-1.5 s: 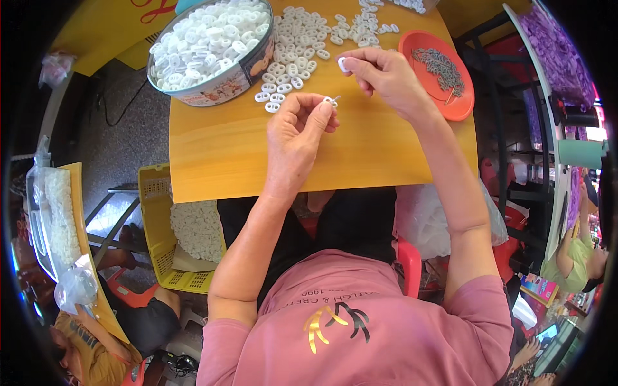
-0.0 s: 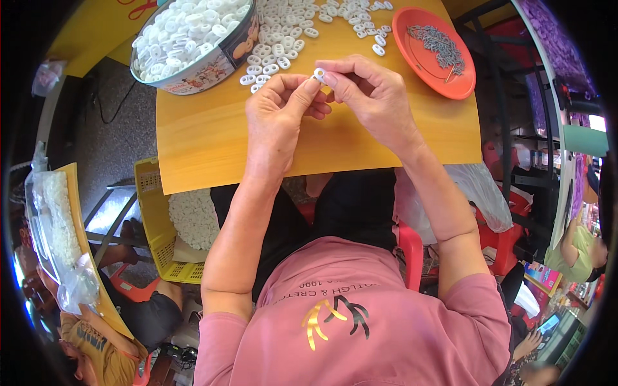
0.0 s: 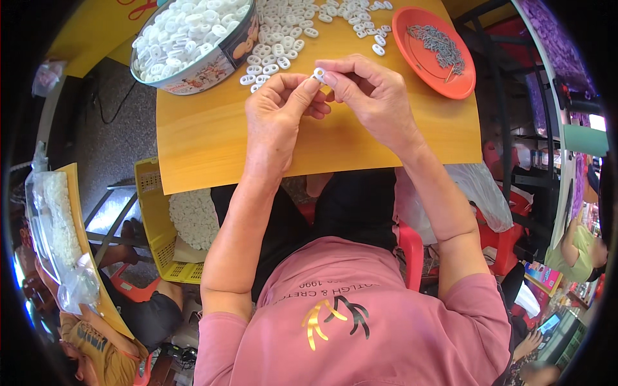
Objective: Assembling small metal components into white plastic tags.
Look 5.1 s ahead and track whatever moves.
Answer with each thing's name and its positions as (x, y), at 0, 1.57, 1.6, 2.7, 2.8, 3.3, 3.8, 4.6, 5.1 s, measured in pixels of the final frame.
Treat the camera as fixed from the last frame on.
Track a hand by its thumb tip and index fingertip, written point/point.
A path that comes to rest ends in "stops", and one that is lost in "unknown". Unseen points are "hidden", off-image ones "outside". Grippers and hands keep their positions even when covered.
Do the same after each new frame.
white plastic insert with spring: (317, 77) (136, 190) (139, 194) hidden hidden hidden hidden hidden hidden
white oval plastic tag shell: (320, 73) (136, 190) (139, 194) hidden hidden hidden hidden hidden hidden
white plastic tag insert: hidden hidden hidden (321, 58) (323, 59) (338, 70) (353, 81) (344, 75) (342, 78)
left hand: (314, 79)/(316, 83) (143, 188)/(136, 176) (143, 193)/(134, 182) (299, 71)/(304, 60) (305, 71)/(309, 60) (339, 89)/(351, 68) (348, 82)/(349, 77) (341, 74)/(341, 73) unknown
right hand: (331, 75)/(324, 65) (371, 35)/(366, 29) (374, 34)/(371, 28) (332, 62)/(331, 55) (331, 67)/(331, 62) (357, 74)/(356, 91) (421, 74)/(417, 76) (445, 80)/(447, 80) (448, 74)/(449, 73)

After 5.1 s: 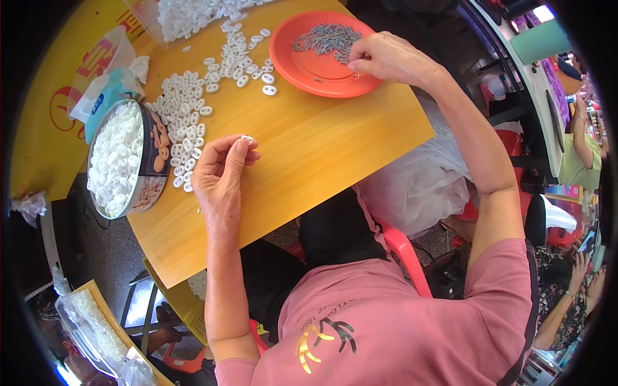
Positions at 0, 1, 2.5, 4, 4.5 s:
right hand: (358, 65)/(361, 62) (339, 43)/(335, 38) (248, 135)/(246, 138) (253, 142)/(261, 137) (254, 147)/(258, 144)

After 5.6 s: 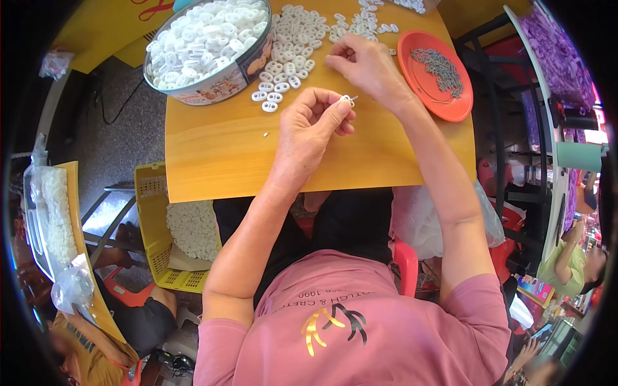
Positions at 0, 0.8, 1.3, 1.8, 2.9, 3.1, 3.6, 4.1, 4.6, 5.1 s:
white plastic tag insert: (346, 99) (341, 96) (337, 94) (335, 94) (335, 109) (333, 111) (342, 106) (350, 108) (155, 188) hidden
white oval plastic tag shell: hidden (353, 88) (345, 89) (338, 90) (337, 106) (334, 109) (342, 105) (350, 108) (155, 188) hidden
right hand: (331, 60)/(336, 55) (361, 86)/(359, 85) (354, 90)/(353, 87) (347, 93)/(346, 91) (346, 111)/(341, 104) (343, 113)/(338, 106) (361, 110)/(356, 74) (365, 111)/(360, 76) (390, 68)/(386, 59) (376, 56)/(379, 53)

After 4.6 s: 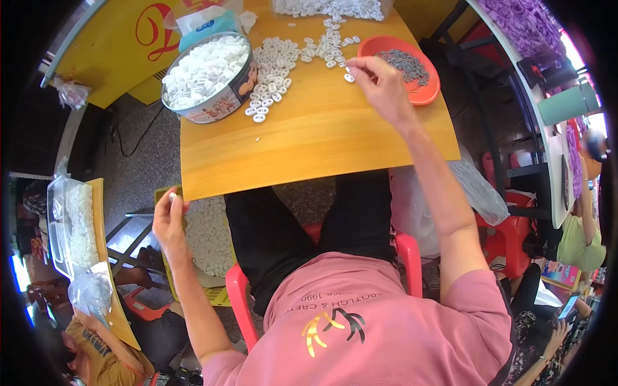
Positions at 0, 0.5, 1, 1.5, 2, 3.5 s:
white plastic tag insert: hidden hidden (322, 86) (321, 85) (311, 97) hidden
left hand: (178, 199)/(174, 190) (166, 217)/(160, 205) (283, 113)/(287, 104) (314, 92)/(318, 88) (307, 99)/(311, 99) unknown
right hand: (352, 73)/(348, 66) (344, 67)/(346, 64) (326, 84)/(326, 80) (325, 84)/(320, 81) (356, 84)/(354, 76) (401, 78)/(405, 75)

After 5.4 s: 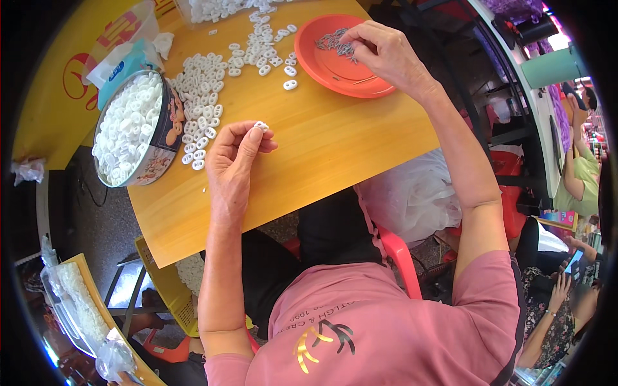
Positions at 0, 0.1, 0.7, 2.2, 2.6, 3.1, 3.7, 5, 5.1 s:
right hand: (356, 44)/(350, 39) (358, 45)/(353, 40) (346, 73)/(345, 68) (369, 49)/(357, 37) (364, 52)/(361, 34) (361, 53)/(359, 33) (361, 52)/(356, 44) (357, 56)/(359, 46) (356, 56)/(358, 46)

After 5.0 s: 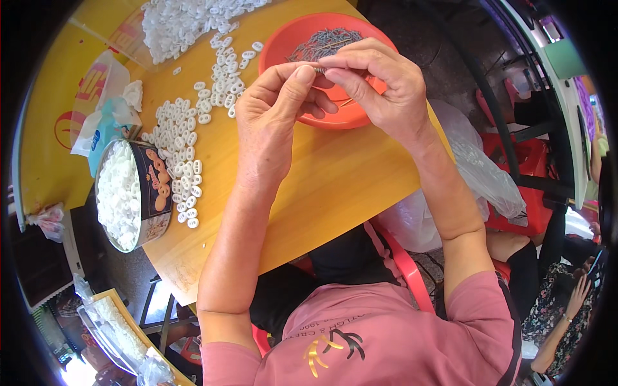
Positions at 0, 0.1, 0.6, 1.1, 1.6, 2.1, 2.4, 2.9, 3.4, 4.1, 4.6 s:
left hand: (309, 69)/(323, 73) (305, 67)/(321, 70) (317, 73)/(325, 68) (320, 79)/(323, 67) (324, 82)/(321, 69) (323, 85)/(318, 74) (326, 87)/(317, 77) (332, 85)/(325, 83) (322, 80)/(318, 84) (314, 78)/(329, 96) (316, 73)/(329, 90)
right hand: (332, 77)/(330, 64) (331, 77)/(329, 64) (335, 72)/(337, 63) (341, 71)/(331, 73) (344, 69)/(332, 73) (340, 70)/(330, 74) (343, 75)/(332, 75) (343, 71)/(334, 69) (336, 75)/(330, 70) stops

